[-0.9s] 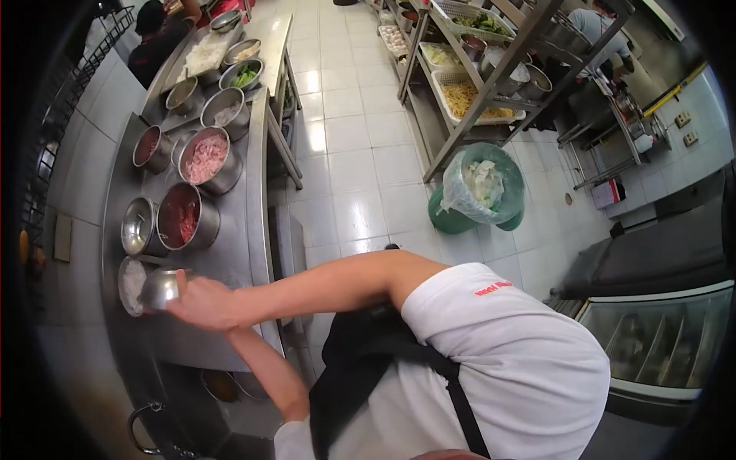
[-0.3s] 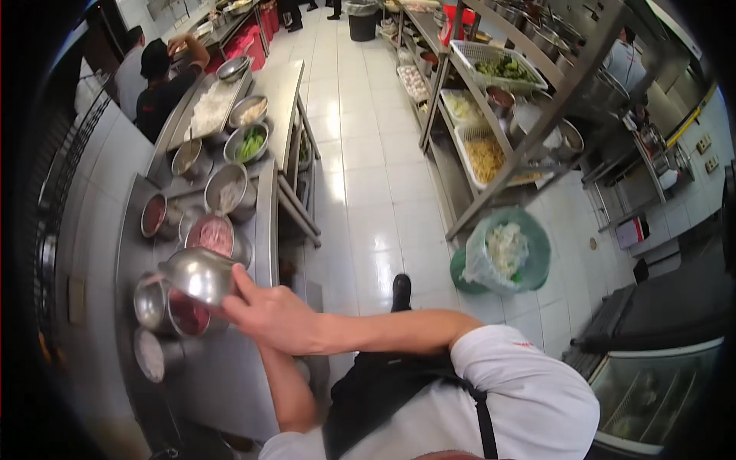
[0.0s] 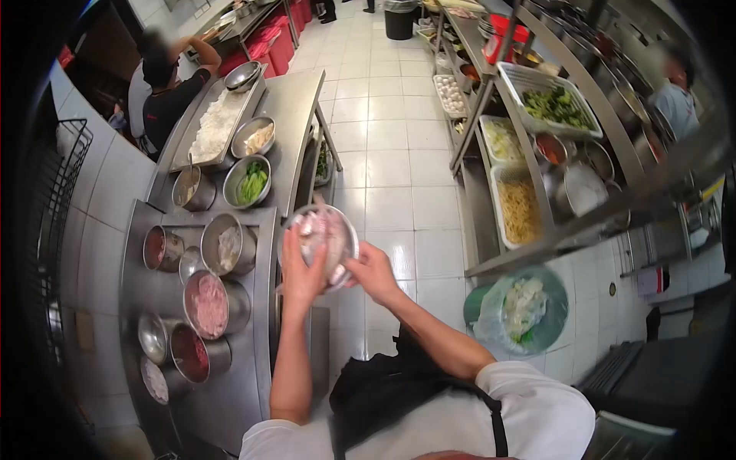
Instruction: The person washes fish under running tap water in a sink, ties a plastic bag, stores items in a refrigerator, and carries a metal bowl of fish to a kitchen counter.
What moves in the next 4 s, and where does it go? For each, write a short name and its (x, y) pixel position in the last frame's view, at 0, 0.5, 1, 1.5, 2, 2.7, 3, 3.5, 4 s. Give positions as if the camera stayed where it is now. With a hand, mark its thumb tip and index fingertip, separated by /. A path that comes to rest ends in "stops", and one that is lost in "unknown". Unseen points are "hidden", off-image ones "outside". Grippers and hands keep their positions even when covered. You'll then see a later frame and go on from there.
metal bowl of raw fish: (319, 247) (368, 135) (402, 59) (389, 28) (465, 0) (505, 10) stops
left hand: (318, 250)/(295, 228) (337, 160)/(346, 167) (380, 67)/(381, 73) (374, 37)/(374, 41) outside/(459, 3) outside/(472, 1) (396, 21)/(395, 23) (371, 21)/(370, 23) (383, 23)/(383, 26)
right hand: (346, 259)/(351, 262) (391, 151)/(394, 151) (419, 73)/(418, 73) (436, 67)/(435, 70) (434, 102)/(432, 107) (412, 52)/(410, 57) (421, 48)/(419, 51) (407, 37)/(406, 41) (388, 22)/(388, 25)

